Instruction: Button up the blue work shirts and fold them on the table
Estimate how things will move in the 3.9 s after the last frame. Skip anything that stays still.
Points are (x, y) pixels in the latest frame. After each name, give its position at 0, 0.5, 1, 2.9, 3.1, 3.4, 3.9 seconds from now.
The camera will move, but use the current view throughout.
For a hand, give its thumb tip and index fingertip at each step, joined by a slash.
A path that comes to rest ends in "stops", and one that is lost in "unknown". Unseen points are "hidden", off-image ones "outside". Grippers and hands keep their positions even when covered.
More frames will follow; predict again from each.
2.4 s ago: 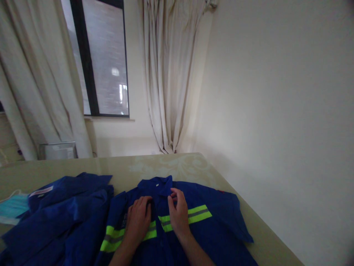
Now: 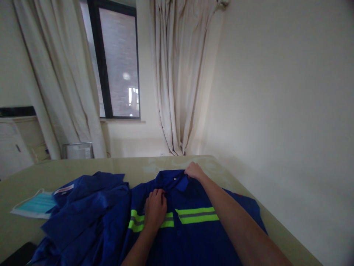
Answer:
blue work shirt with wide reflective stripes: (179, 241) (181, 239) (180, 238) (184, 252) (179, 259) outside (185, 256)
left hand: (162, 195)/(165, 194) (185, 181)/(186, 180) (183, 190)/(181, 188) (113, 201)/(113, 198) unknown
right hand: (187, 174)/(186, 174) (187, 173)/(185, 176) (186, 169)/(183, 172) outside/(184, 260) outside/(184, 241) (189, 263)/(181, 243) outside

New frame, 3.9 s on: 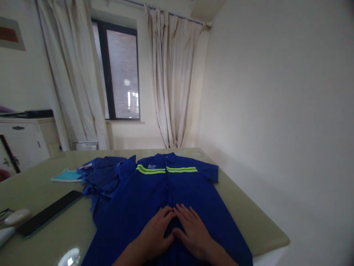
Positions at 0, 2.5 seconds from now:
left hand: (172, 232)/(179, 214) (176, 226)/(178, 228)
right hand: (174, 231)/(172, 210) (166, 186)/(171, 174)

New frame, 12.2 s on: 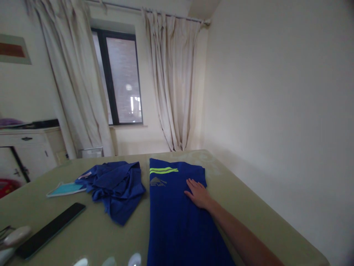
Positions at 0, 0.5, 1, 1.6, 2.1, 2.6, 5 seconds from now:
blue work shirt with wide reflective stripes: (180, 208) (180, 213) (179, 221) (180, 201) (199, 169) (203, 165) (203, 165)
blue work shirt with white collar label: (115, 186) (115, 186) (115, 186) (115, 186) (115, 182) (152, 186) (148, 228)

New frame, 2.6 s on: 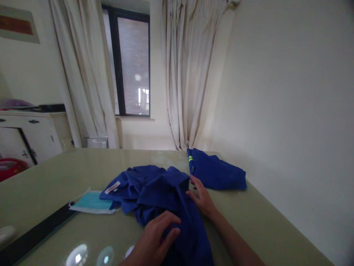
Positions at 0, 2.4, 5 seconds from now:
blue work shirt with white collar label: (160, 198) hidden (178, 237)
left hand: (172, 223)/(176, 221) (147, 208)/(158, 198) (145, 250)/(154, 238)
right hand: (189, 191)/(189, 178) (216, 255)/(208, 193) (202, 205)/(200, 202)

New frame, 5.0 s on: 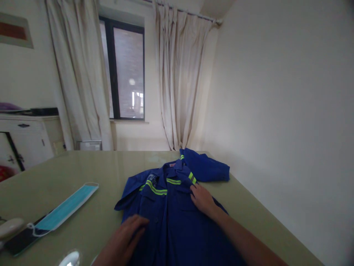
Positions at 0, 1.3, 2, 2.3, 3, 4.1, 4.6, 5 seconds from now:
blue work shirt with white collar label: (169, 214) (152, 201) (153, 196) (153, 202) (155, 204) (156, 197) (156, 190) (155, 195)
left hand: (142, 229)/(150, 220) (94, 167)/(95, 165) (140, 198)/(142, 191) unknown
right hand: (191, 194)/(190, 192) (158, 188)/(159, 177) (166, 199)/(164, 197) (173, 246)/(168, 233) (170, 255)/(169, 229) (180, 224)/(171, 217) (179, 193)/(176, 195) (173, 199)/(171, 200)

